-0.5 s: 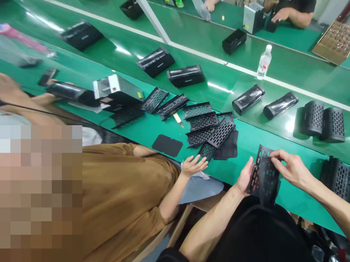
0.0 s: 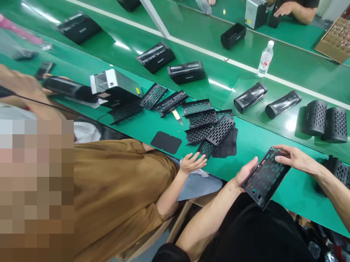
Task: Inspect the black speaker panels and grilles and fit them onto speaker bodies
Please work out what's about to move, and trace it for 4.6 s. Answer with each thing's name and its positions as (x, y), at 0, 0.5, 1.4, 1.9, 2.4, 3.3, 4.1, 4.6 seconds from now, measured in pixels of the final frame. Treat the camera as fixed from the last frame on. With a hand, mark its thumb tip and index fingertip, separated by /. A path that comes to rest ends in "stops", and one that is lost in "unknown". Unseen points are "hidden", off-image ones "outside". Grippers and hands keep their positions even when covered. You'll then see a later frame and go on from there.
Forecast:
black perforated speaker grille with mesh lining: (266, 178) (265, 166) (263, 167) (263, 167) (264, 167) (266, 167) (269, 167) (269, 168)
left hand: (258, 155)/(270, 166) (254, 164)/(249, 158) (249, 161)/(250, 156) (250, 162)/(249, 156) (250, 163)/(250, 156) (251, 163)/(251, 156) (255, 162)/(254, 157) (255, 163)/(255, 157)
right hand: (274, 157)/(272, 151) (278, 161)/(284, 164) (278, 165)/(283, 168) (280, 162)/(282, 167) (281, 161)/(283, 167) (282, 158)/(285, 165) (276, 157)/(277, 156) (276, 156)/(277, 156)

